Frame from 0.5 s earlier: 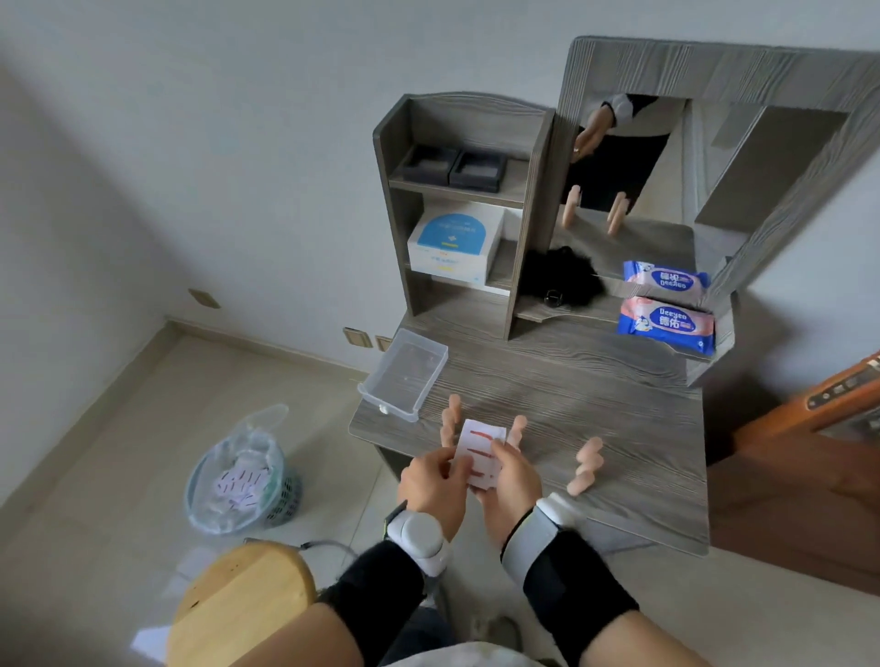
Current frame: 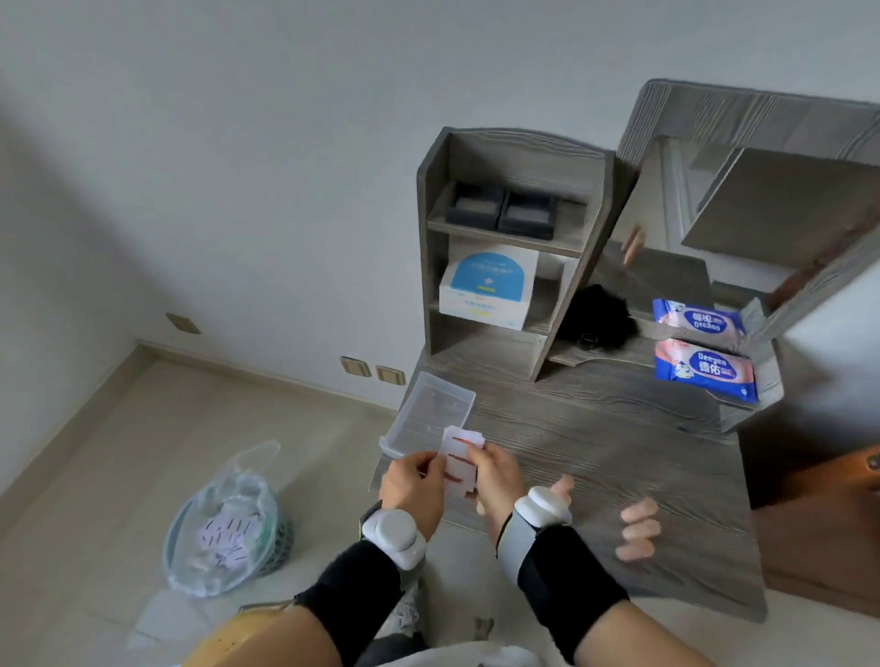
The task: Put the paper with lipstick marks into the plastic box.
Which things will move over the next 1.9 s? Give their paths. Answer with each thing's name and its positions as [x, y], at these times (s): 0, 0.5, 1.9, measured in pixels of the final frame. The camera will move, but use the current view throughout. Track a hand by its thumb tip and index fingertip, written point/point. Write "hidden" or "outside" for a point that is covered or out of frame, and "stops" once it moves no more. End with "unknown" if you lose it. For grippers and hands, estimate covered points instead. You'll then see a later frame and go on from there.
white paper with red lipstick marks: [461, 459] [421, 425] [449, 349]
clear plastic box: [428, 415] [428, 415] [458, 355]
left hand: [441, 456]/[453, 468] [383, 444]/[385, 418] [434, 364]/[419, 353]
right hand: [466, 451]/[453, 454] [427, 418]/[435, 422] [475, 375]/[483, 367]

